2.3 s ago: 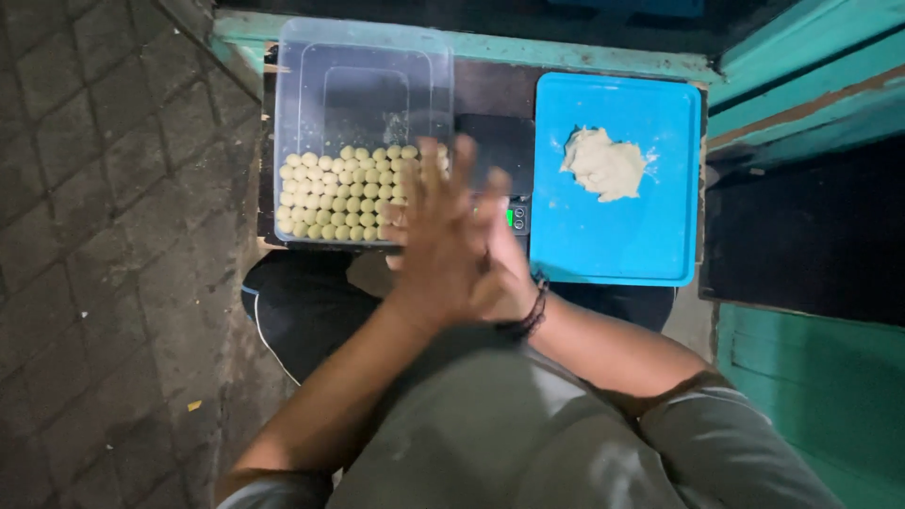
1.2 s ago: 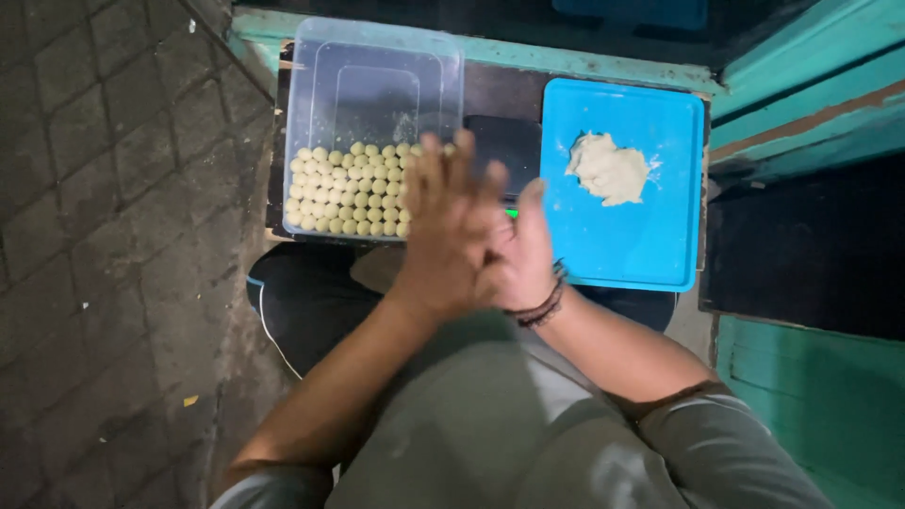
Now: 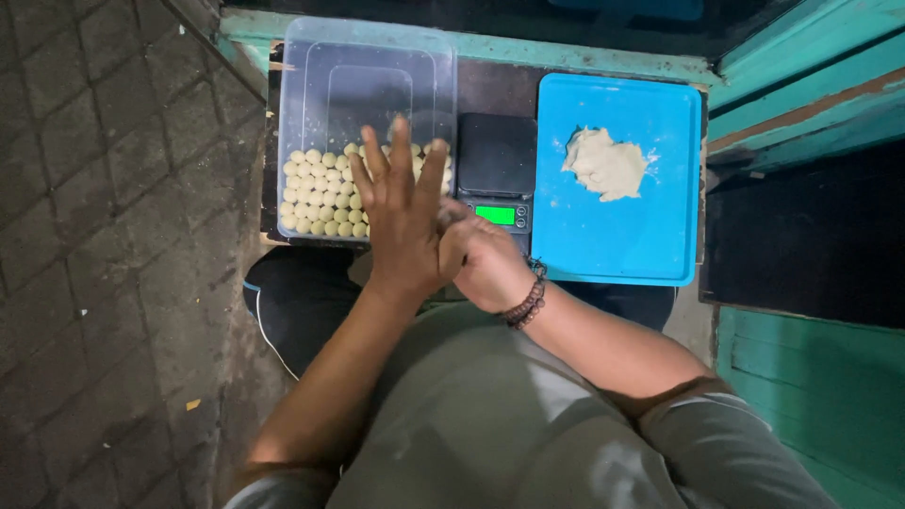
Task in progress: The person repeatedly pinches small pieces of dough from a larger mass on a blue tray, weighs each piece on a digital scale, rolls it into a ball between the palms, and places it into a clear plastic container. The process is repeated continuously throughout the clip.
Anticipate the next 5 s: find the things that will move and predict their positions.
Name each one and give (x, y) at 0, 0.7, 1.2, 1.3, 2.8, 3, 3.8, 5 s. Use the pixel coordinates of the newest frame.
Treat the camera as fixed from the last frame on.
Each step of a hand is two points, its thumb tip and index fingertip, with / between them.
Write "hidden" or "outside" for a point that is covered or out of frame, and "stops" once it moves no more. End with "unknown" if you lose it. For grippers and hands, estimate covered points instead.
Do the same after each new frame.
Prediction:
small pale dough ball: hidden (463, 209) (430, 174) (449, 190) hidden hidden (341, 148) (341, 148)
left hand: (477, 228)/(442, 140) (466, 218)/(466, 194) (431, 186)/(429, 166) (452, 199)/(450, 178) (322, 157)/(323, 160) (343, 159)/(344, 162) (310, 225)/(298, 208) (311, 265)/(298, 250)
right hand: (435, 240)/(420, 229) (501, 183)/(453, 169) (470, 194)/(451, 185) (469, 194)/(453, 188) (527, 215)/(521, 211) (539, 218)/(534, 215) (588, 200)/(613, 194) (607, 200)/(615, 182)

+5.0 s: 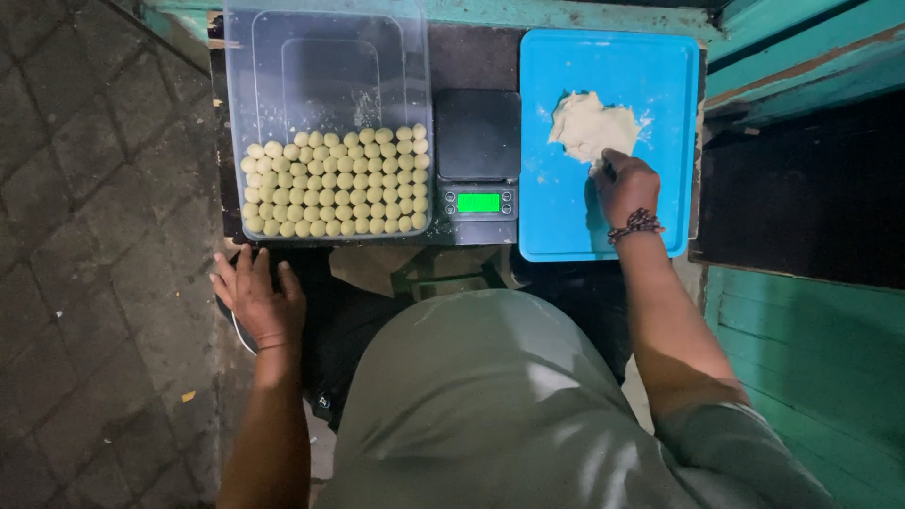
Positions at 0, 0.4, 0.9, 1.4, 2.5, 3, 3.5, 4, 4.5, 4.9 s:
small pale dough piece: hidden (611, 162) (597, 167) (527, 172) (494, 159) (494, 159) (494, 157) (494, 157) (462, 170) hidden
left hand: (284, 266)/(267, 252) (283, 265)/(265, 252) (280, 265)/(262, 252) (281, 265)/(263, 251) (278, 263)/(260, 250) (278, 264)/(260, 252) (278, 263)/(259, 251) (278, 263)/(261, 251) (306, 252)/(294, 238) (394, 245)/(397, 189)
right hand: (596, 173)/(605, 154) (613, 162)/(615, 154) (602, 170)/(611, 165) (518, 178)/(522, 162) (533, 172)/(528, 155) (515, 171)/(515, 160) (504, 166)/(501, 150) (496, 172)/(495, 153) (464, 179)/(473, 164) (404, 263)/(400, 249)

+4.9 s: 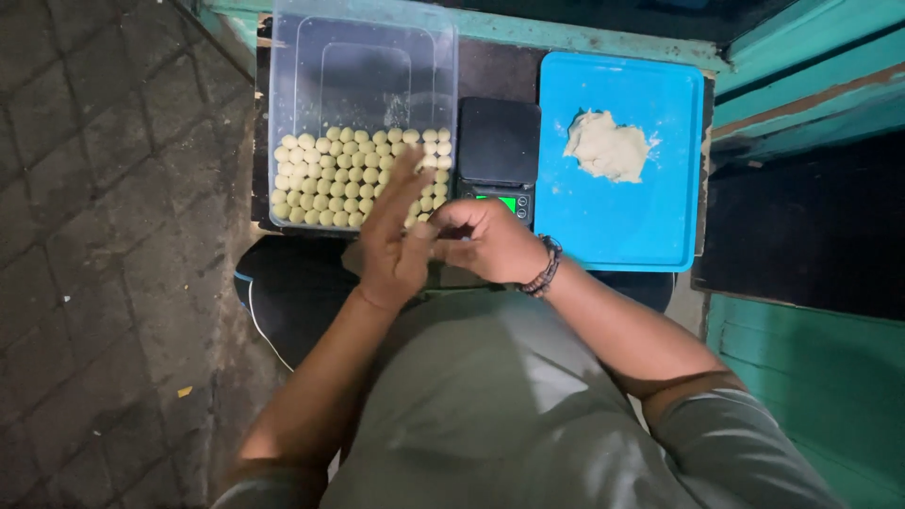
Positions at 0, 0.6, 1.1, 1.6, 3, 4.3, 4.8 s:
left hand: (423, 222)/(429, 171) (441, 215)/(450, 175) (524, 301)/(524, 193) (506, 280)/(492, 161) (537, 306)/(547, 200) (528, 274)/(513, 161) (536, 290)/(546, 187)
right hand: (426, 248)/(423, 234) (455, 222)/(434, 206) (553, 184)/(472, 138) (505, 208)/(427, 202) (552, 165)/(453, 131) (527, 189)/(432, 176) (522, 180)/(422, 171)

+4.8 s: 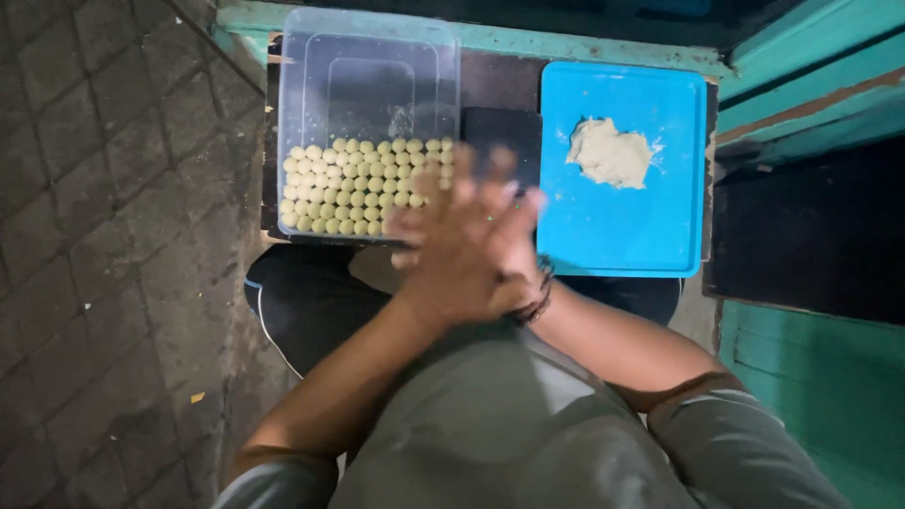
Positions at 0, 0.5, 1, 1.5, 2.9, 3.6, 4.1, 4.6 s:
small pale dough piece: hidden hidden hidden hidden hidden hidden (487, 216) (470, 203)
left hand: (531, 297)/(541, 195) (528, 283)/(514, 179) (522, 284)/(523, 182) (523, 286)/(515, 183) (516, 284)/(505, 179) (482, 221)/(451, 155) (496, 227)/(488, 194) (480, 209)/(472, 186)
right hand: (519, 189)/(422, 181) (539, 185)/(436, 180) (513, 219)/(438, 159) (523, 181)/(425, 185) (498, 181)/(408, 181) (460, 226)/(446, 181) (494, 167)/(458, 159) (480, 182)/(458, 169)

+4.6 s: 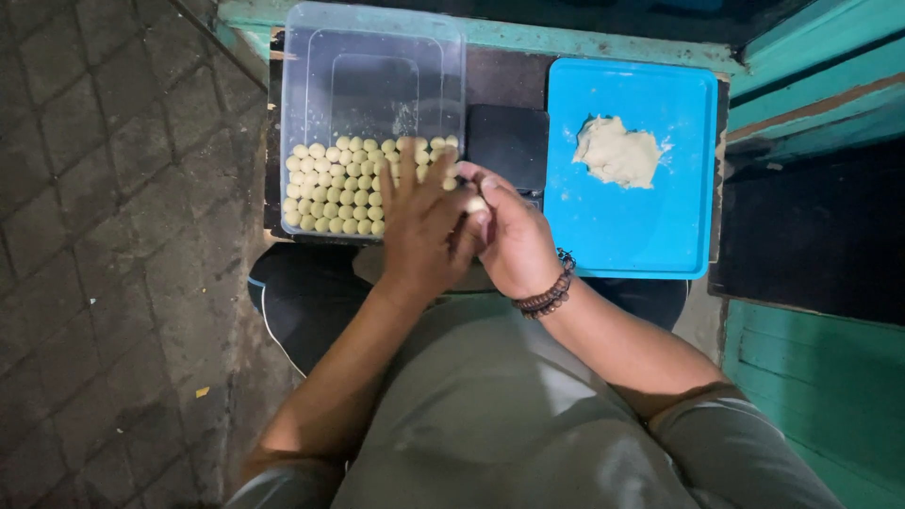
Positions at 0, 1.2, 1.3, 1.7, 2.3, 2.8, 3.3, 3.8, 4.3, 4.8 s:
small pale dough piece: (475, 205) (381, 221) (365, 211) (306, 173) (319, 156) (329, 141) stops
left hand: (486, 212)/(477, 188) (397, 212)/(385, 196) (373, 214)/(361, 199) (320, 169)/(307, 161) (343, 151)/(333, 149) (346, 184)/(326, 156) (317, 246)/(298, 228) (307, 262)/(292, 246) stops
right hand: (485, 183)/(463, 169) (518, 198)/(512, 194) (526, 203)/(520, 200) (528, 206)/(521, 204) (553, 215)/(547, 211) (622, 193)/(635, 191) (611, 173)/(626, 173) (613, 176)/(627, 173) (607, 185)/(623, 177) (621, 181)/(625, 180)

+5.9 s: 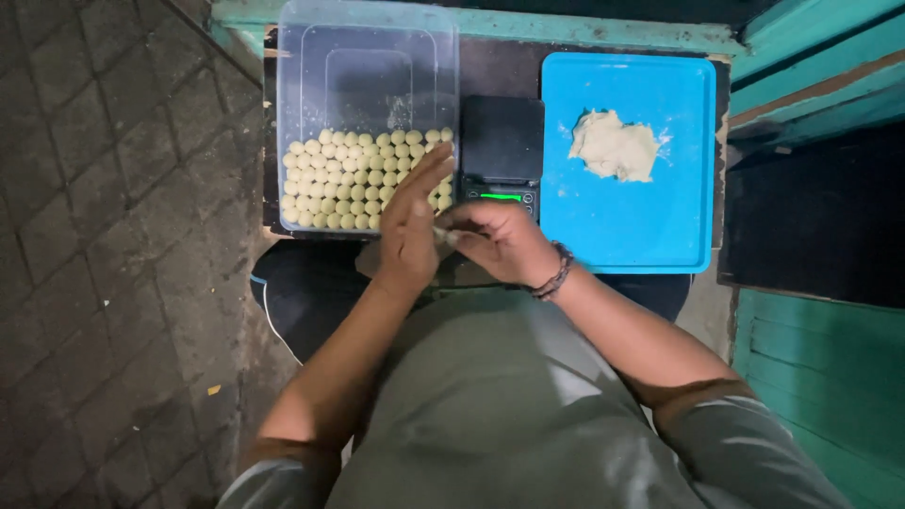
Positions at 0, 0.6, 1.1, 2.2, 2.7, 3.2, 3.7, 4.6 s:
small pale dough piece: (444, 236) hidden hidden (513, 155) (517, 156) stops
left hand: (419, 196)/(446, 159) (426, 191)/(463, 153) (425, 190)/(441, 160) (386, 225)/(393, 180) (398, 222)/(414, 184) (397, 222)/(415, 186) stops
right hand: (453, 236)/(440, 221) (446, 235)/(442, 223) (449, 242)/(439, 247) (528, 166)/(523, 156) (554, 158)/(550, 154) (539, 155)/(520, 140) (525, 159)/(519, 149) (556, 170)/(550, 154)

